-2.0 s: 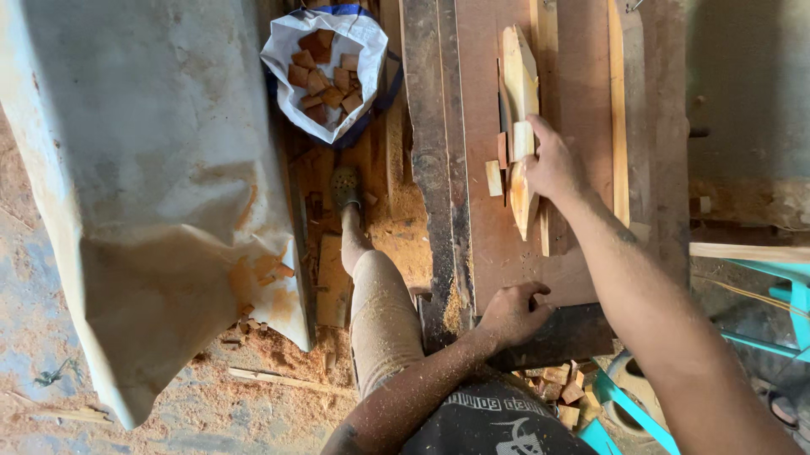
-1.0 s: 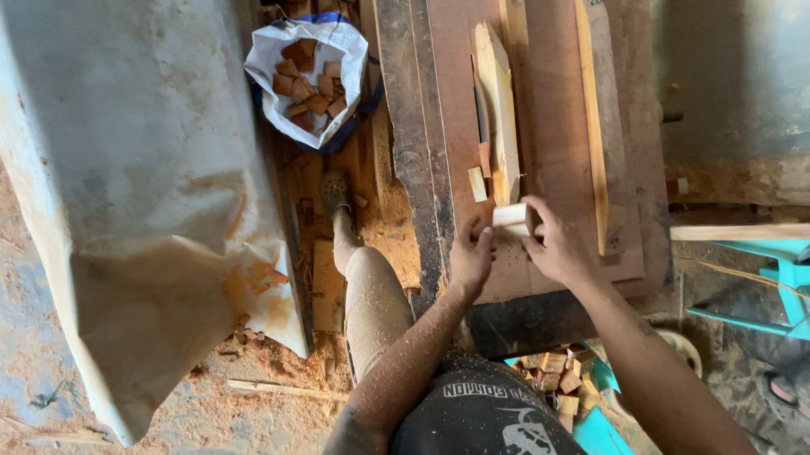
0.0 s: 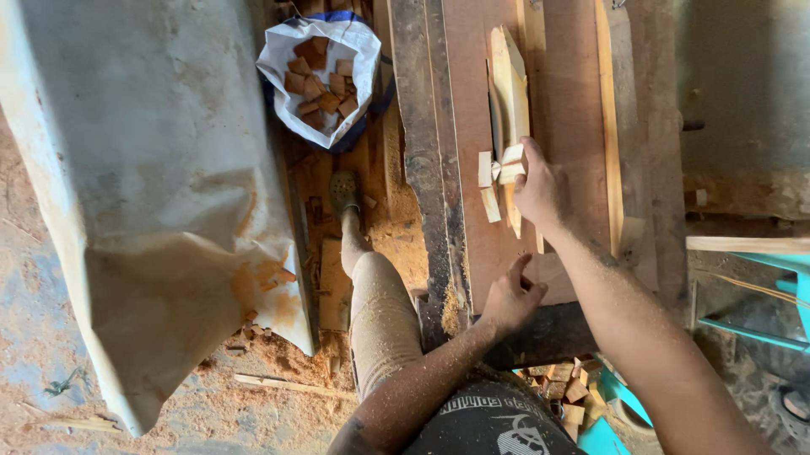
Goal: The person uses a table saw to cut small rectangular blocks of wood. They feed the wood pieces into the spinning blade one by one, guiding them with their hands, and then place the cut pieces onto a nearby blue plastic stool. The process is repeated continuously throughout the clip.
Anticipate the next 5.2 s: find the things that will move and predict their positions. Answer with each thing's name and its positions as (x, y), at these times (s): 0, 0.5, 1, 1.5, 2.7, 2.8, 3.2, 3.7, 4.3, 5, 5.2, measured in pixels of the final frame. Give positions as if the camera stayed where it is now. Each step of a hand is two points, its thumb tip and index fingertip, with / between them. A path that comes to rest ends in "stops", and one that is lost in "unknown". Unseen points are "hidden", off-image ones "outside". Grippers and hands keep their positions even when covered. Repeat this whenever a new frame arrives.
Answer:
pale wood block: (511, 163) (523, 244) (526, 271) (528, 243) (507, 171) (506, 164) (514, 205) (455, 272) hidden hidden hidden
pale rectangular wood offcut: (490, 205) (490, 205) (490, 205) (490, 205) (490, 205) (490, 205) (490, 205) (490, 205) (555, 360) (552, 375) (555, 371)
reddish-edged pale wood offcut: (485, 169) (485, 169) (485, 169) (485, 169) (485, 169) (485, 169) (485, 169) (485, 169) (485, 169) (492, 256) hidden
left hand: (543, 285)/(525, 253) (514, 268)/(521, 266) (511, 259)/(519, 249) (499, 259)/(489, 262) (533, 292)/(515, 250) (530, 299)/(514, 258) (500, 297)/(496, 282) (442, 283)/(442, 280) (466, 251)/(458, 236) (455, 226)/(447, 227) (437, 196)/(434, 198)
right hand: (519, 173)/(526, 133) (527, 265)/(545, 232) (547, 292)/(542, 241) (543, 263)/(549, 222) (515, 180)/(520, 142) (514, 176)/(519, 138) (526, 205)/(524, 164) (522, 318)/(537, 282) (502, 324)/(521, 304) (511, 328)/(519, 323) (511, 329)/(519, 324)

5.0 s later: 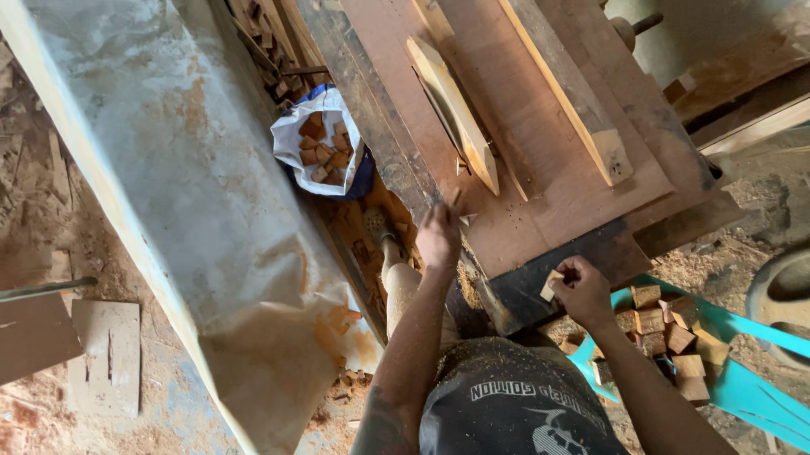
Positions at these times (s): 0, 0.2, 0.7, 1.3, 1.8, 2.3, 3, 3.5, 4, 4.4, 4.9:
orange wood block: hidden hidden hidden hidden hidden (643, 287) (616, 289) (490, 232) (477, 178) (465, 154) (457, 120)
pale rectangular wood offcut: (552, 286) (552, 281) (551, 261) hidden hidden hidden hidden hidden hidden hidden hidden
left hand: (454, 199)/(449, 203) (428, 180)/(428, 182) (461, 243)/(458, 239) (514, 278)/(518, 256) (421, 326)/(416, 312) (420, 322)/(408, 305) (603, 312)/(610, 266) (479, 238)/(493, 230) (502, 227)/(475, 198) (495, 204)/(464, 176) (564, 264)/(563, 256)
right hand: (552, 277)/(560, 270) (551, 277)/(560, 270) (558, 259)/(558, 250) (586, 327)/(586, 323) (625, 288)/(654, 276) (634, 286)/(655, 279) (624, 288)/(608, 271) (506, 249)/(492, 199) (487, 194)/(477, 153) (480, 170)/(465, 129) (470, 134)/(455, 96)

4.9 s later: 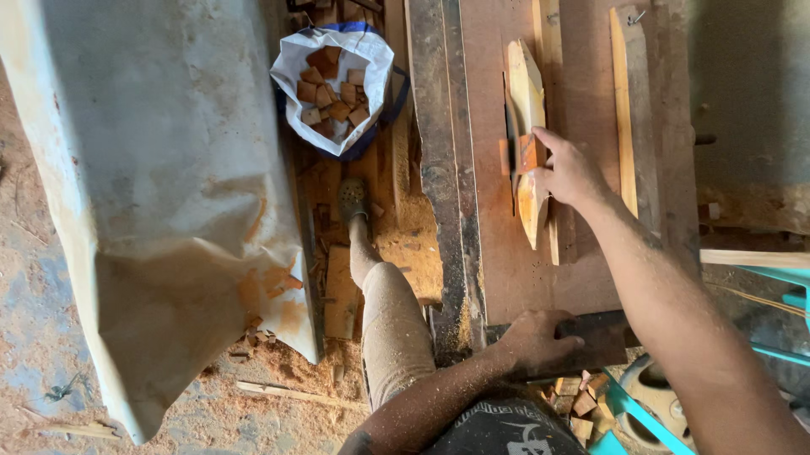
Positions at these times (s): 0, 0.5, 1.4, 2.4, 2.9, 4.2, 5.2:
orange wood block: (528, 153) (528, 248) (528, 226) (537, 159) (542, 246) (532, 186) (543, 267)
left hand: (579, 342)/(570, 327) (516, 257)/(524, 248) (536, 280)/(512, 237) (590, 355)/(580, 348) (527, 261)/(537, 264) (554, 263)/(535, 227) (530, 263)/(540, 255)
right hand: (535, 174)/(536, 128) (538, 282)/(556, 244) (538, 245)/(535, 204) (545, 176)/(541, 135) (551, 270)/(565, 231) (541, 201)/(551, 159) (567, 274)/(568, 241)

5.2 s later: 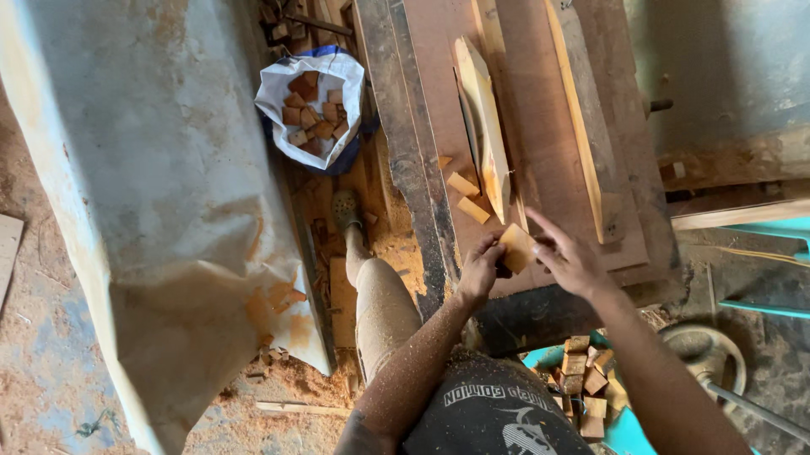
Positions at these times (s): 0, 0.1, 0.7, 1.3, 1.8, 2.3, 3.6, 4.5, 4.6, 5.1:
orange wood block: (515, 248) (521, 256) (516, 222) (500, 210) (486, 183) (485, 142) hidden hidden hidden hidden
tan wood block: hidden hidden hidden hidden hidden hidden hidden (595, 371) (601, 370) (641, 392)
orange wood offcut: (473, 210) (473, 210) (470, 219) (449, 305) (449, 305) (449, 305) (449, 305) (449, 305) (449, 305) hidden
orange wood offcut: (463, 185) (463, 185) (466, 200) (436, 278) (435, 288) (435, 288) (435, 288) (435, 288) (435, 288) hidden
left hand: (501, 245)/(512, 237) (504, 249)/(516, 240) (483, 249)/(477, 208) (482, 242)/(477, 248) (504, 237)/(478, 198) (529, 293)/(521, 263) (453, 216)/(445, 201) (429, 293)/(419, 289) (437, 294)/(421, 285) (477, 337)/(484, 326)
right hand: (539, 251)/(536, 221) (530, 261)/(516, 226) (528, 239)/(530, 199) (511, 226)/(511, 188) (495, 196)/(499, 161) (491, 150)/(488, 115) (549, 385)/(552, 374) (593, 352)/(607, 376) (602, 351)/(611, 374) (646, 412)/(651, 375)

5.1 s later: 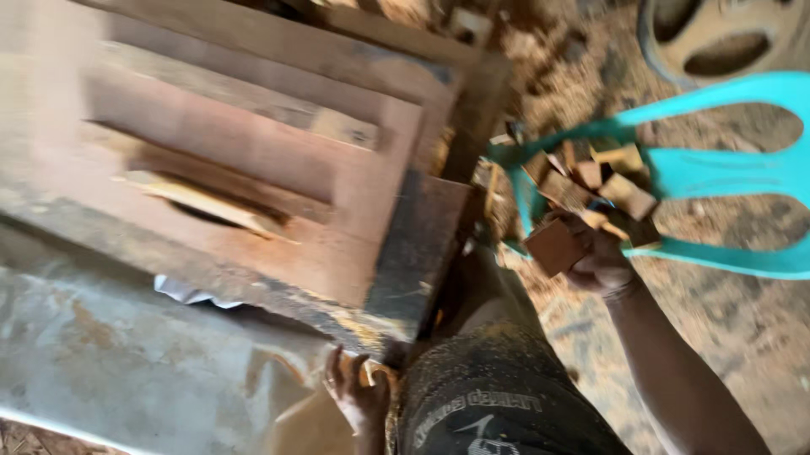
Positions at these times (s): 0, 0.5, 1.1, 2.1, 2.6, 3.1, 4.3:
tan wood block: (554, 246) (331, 389) (290, 373) (249, 317) (226, 312) (200, 294) (284, 338)
left hand: (372, 368)/(365, 357) (331, 411)/(338, 390) (298, 378)/(294, 379) (307, 343)/(268, 324) (344, 374)/(340, 346) (359, 382)/(358, 349) (288, 334)/(282, 317)
right hand: (572, 263)/(552, 217) (363, 415)/(326, 354) (305, 397)/(269, 348) (260, 330)/(221, 304) (244, 319)/(208, 293) (216, 303)/(179, 277) (287, 360)/(244, 339)

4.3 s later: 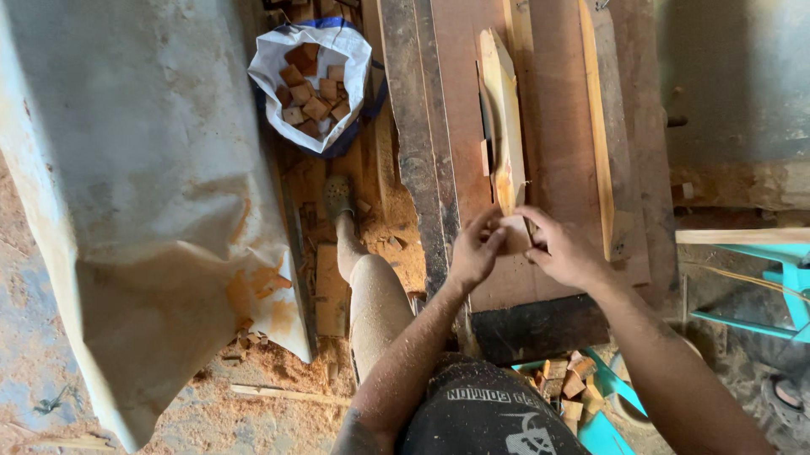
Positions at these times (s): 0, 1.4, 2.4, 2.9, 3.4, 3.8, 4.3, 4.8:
tan wood block: (513, 235) (503, 143) (515, 231) (505, 194) (505, 162) (507, 172) (526, 260) (519, 224)
left hand: (498, 232)/(493, 214) (549, 291)/(542, 275) (497, 226)/(507, 223) (524, 248)/(499, 208) (553, 283)/(543, 255) (540, 278)/(543, 275) (507, 249)/(519, 246) (511, 262)/(506, 253)
right hand: (522, 253)/(515, 208) (514, 161)/(513, 117) (532, 253)/(530, 208) (517, 206)/(520, 170) (509, 175)/(518, 135) (517, 184)/(517, 152) (543, 263)/(540, 223) (526, 241)/(528, 202)

